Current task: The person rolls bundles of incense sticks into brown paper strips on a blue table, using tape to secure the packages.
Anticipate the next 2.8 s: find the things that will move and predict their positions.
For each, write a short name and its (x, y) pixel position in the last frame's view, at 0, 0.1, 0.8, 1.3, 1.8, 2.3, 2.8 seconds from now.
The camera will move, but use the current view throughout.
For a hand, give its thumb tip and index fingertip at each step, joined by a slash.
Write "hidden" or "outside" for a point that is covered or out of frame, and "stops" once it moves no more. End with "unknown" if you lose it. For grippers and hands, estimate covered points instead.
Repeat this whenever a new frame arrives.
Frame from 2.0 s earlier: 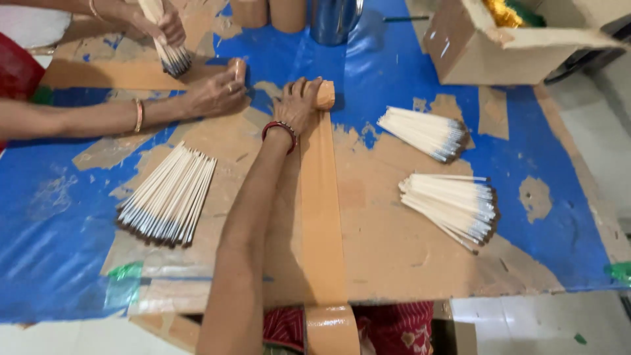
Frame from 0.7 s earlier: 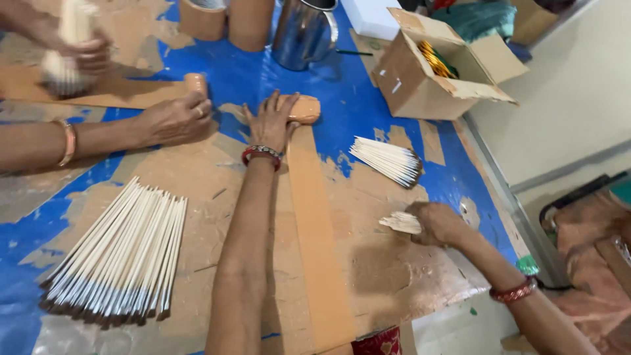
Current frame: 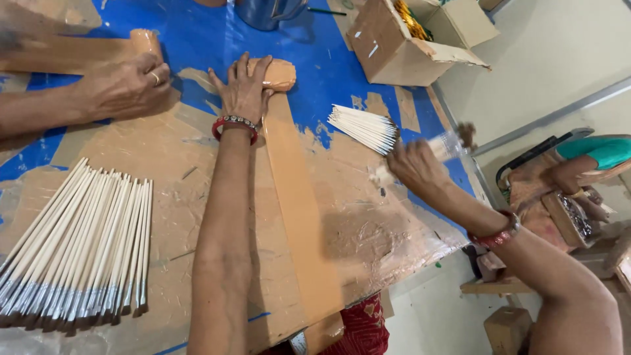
rolled wad of brown tape: (273, 74) (272, 75) (262, 74) (257, 72) (253, 73) (256, 77) (254, 79)
bundle of dark-tipped wooden sticks: (424, 156) (410, 147) (397, 254) (301, 220) (278, 81) (340, 185) (400, 298)
left hand: (270, 92)/(266, 57) (270, 93)/(267, 58) (260, 91)/(256, 55) (257, 89)/(247, 52) (252, 93)/(243, 57) (258, 95)/(248, 59) (256, 98)/(245, 64)
right hand: (402, 167)/(397, 165) (386, 161)/(385, 155) (392, 312)/(389, 290) (326, 238)/(329, 224) (281, 69)/(293, 58) (335, 181)/(336, 177) (357, 334)/(367, 328)

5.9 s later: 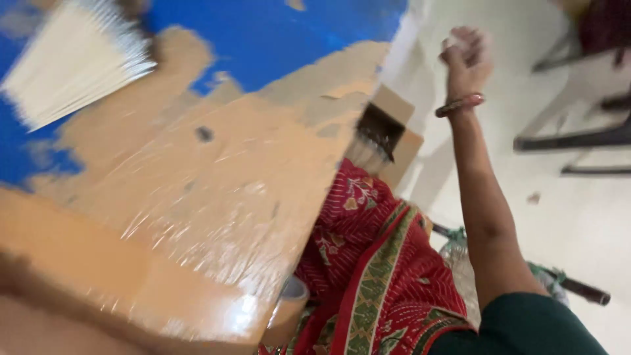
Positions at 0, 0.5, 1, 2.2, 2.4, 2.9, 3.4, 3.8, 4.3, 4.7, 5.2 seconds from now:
bundle of dark-tipped wooden sticks: (79, 61) (140, 70) (183, 53) outside outside (259, 308) (269, 288) (155, 210) outside (62, 151) (320, 296)
right hand: (451, 51)/(461, 36) (145, 129)/(61, 65) (139, 99)/(123, 84) outside outside (218, 345)/(219, 331) (232, 330)/(257, 342) (90, 262)/(85, 259) outside outside (300, 321)/(287, 329)

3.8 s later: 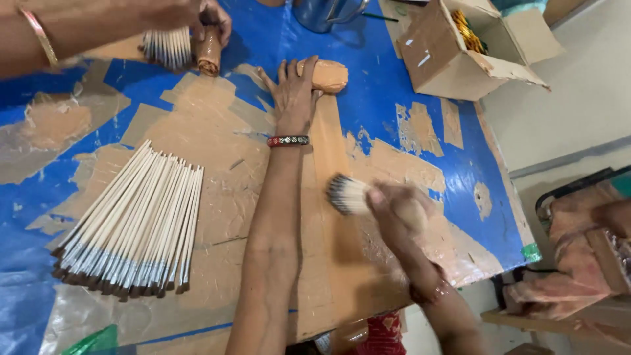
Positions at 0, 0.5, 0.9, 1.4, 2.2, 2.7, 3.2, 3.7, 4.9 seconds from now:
bundle of dark-tipped wooden sticks: (377, 201) (341, 87) (367, 141) (443, 331) (356, 174) (349, 120) (401, 329) (402, 286) (373, 267)
right hand: (368, 194)/(374, 192) (329, 61)/(343, 69) (350, 134)/(358, 137) (453, 326)/(441, 323) (352, 143)/(365, 146) (350, 91)/(360, 100) (404, 324)/(405, 328) (436, 288)/(412, 276) (366, 267)/(369, 264)

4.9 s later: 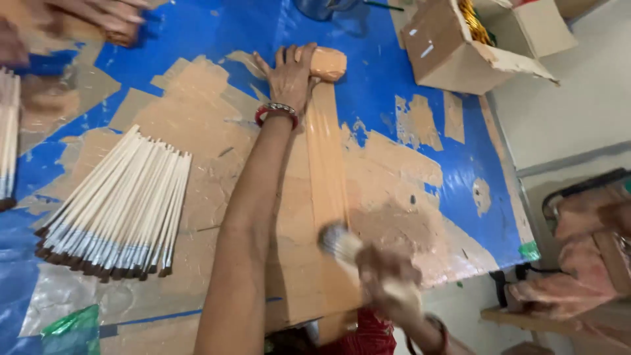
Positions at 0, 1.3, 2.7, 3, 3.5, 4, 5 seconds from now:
rolled wad of brown tape: (322, 63) (321, 56) (320, 50) (319, 52) (321, 54) (320, 57) (319, 52)
bundle of dark-tipped wooden sticks: (369, 266) (349, 77) (373, 220) (360, 134) (345, 71) (388, 237) (387, 118)
left hand: (317, 80)/(312, 45) (312, 77)/(311, 40) (316, 67)/(309, 29) (316, 70)/(309, 31) (315, 72)/(313, 36) (316, 74)/(310, 38) (315, 70)/(308, 32)
right hand: (361, 267)/(364, 264) (346, 51)/(357, 58) (364, 213)/(367, 207) (351, 116)/(360, 122) (338, 50)/(351, 54) (371, 246)/(384, 249) (372, 126)/(380, 123)

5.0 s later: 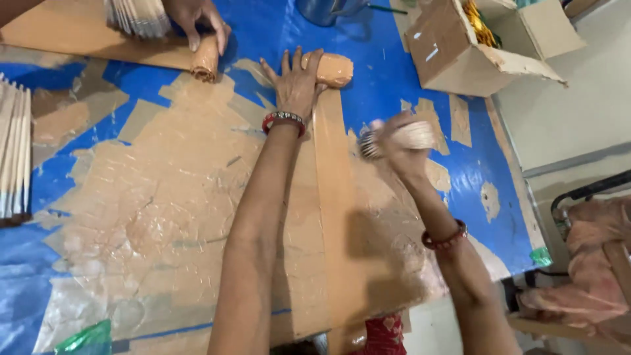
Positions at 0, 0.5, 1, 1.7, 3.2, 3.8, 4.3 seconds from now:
bundle of dark-tipped wooden sticks: (396, 137) (365, 124) (356, 86) (366, 208) (361, 89) (370, 262) (384, 262)
right hand: (381, 144)/(389, 142) (366, 99)/(378, 107) (351, 65)/(368, 64) (366, 186)/(377, 194) (347, 64)/(360, 79) (372, 258)/(374, 268) (386, 271)/(383, 274)

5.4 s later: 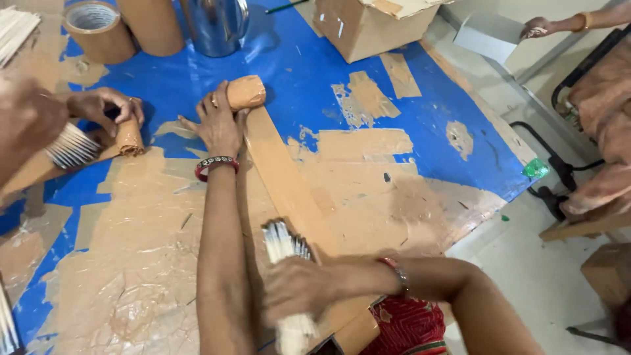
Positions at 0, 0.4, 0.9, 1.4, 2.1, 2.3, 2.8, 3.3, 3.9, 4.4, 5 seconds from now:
rolled wad of brown tape: (242, 94) (235, 90) (233, 87) (238, 92) (236, 86) (235, 86) (233, 88) (229, 83) (229, 86) (227, 89) (229, 91)
bundle of dark-tipped wooden sticks: (291, 286) (305, 156) (330, 300) (332, 212) (269, 115) (282, 62) (301, 157) (406, 316) (294, 163) (264, 84) (306, 243)
left hand: (246, 112)/(222, 82) (240, 108)/(216, 76) (238, 105)/(214, 74) (238, 107)/(216, 74) (238, 106)/(218, 73) (239, 107)/(217, 74) (236, 107)/(215, 74) (232, 102)/(212, 71) stops
right hand: (275, 327)/(270, 315) (295, 131)/(312, 122) (321, 331)/(328, 309) (323, 187)/(329, 183) (260, 85)/(278, 88) (264, 47)/(277, 46) (275, 157)/(291, 155) (390, 337)/(397, 335) (282, 147)/(287, 155) (242, 75)/(254, 73) (299, 186)/(310, 186)

